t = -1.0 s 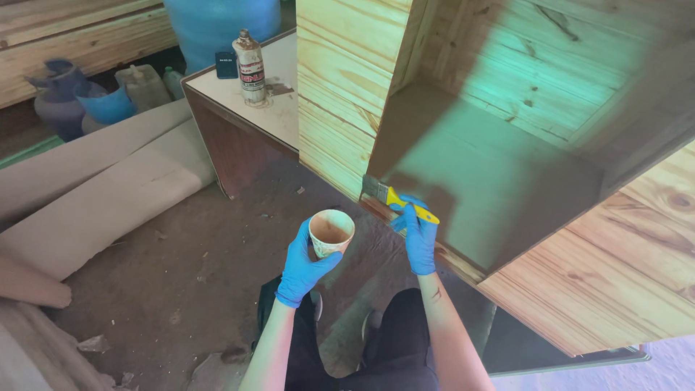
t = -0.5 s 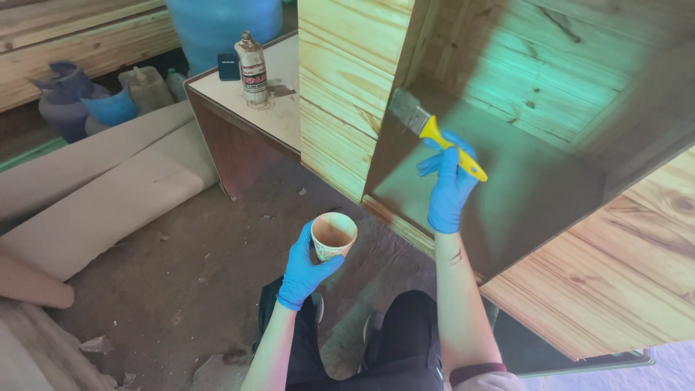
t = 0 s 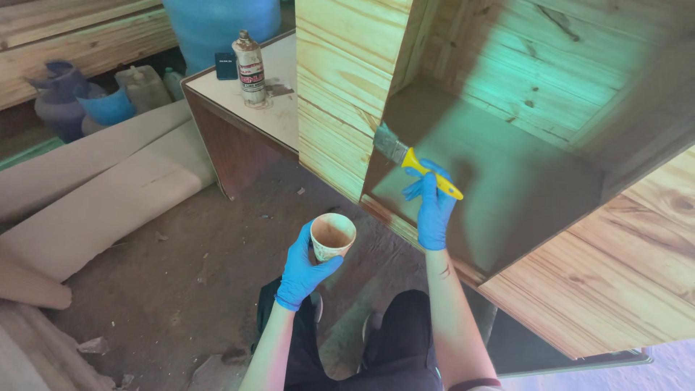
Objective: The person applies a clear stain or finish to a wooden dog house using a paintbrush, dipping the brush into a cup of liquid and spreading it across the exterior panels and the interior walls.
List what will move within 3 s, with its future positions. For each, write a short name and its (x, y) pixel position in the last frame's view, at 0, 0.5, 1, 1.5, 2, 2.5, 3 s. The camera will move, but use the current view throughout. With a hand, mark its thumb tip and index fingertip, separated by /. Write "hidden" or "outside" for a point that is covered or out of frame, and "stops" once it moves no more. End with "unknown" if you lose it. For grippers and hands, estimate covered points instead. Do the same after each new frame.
yellow-handled paintbrush: (413, 161) (394, 202) (423, 147) (409, 171) (389, 214) (398, 191) (387, 215)
right hand: (430, 173)/(424, 163) (405, 206)/(400, 199) (438, 158)/(431, 147) (427, 182)/(421, 172) (401, 217)/(395, 210) (409, 200)/(403, 190) (396, 226)/(394, 216)

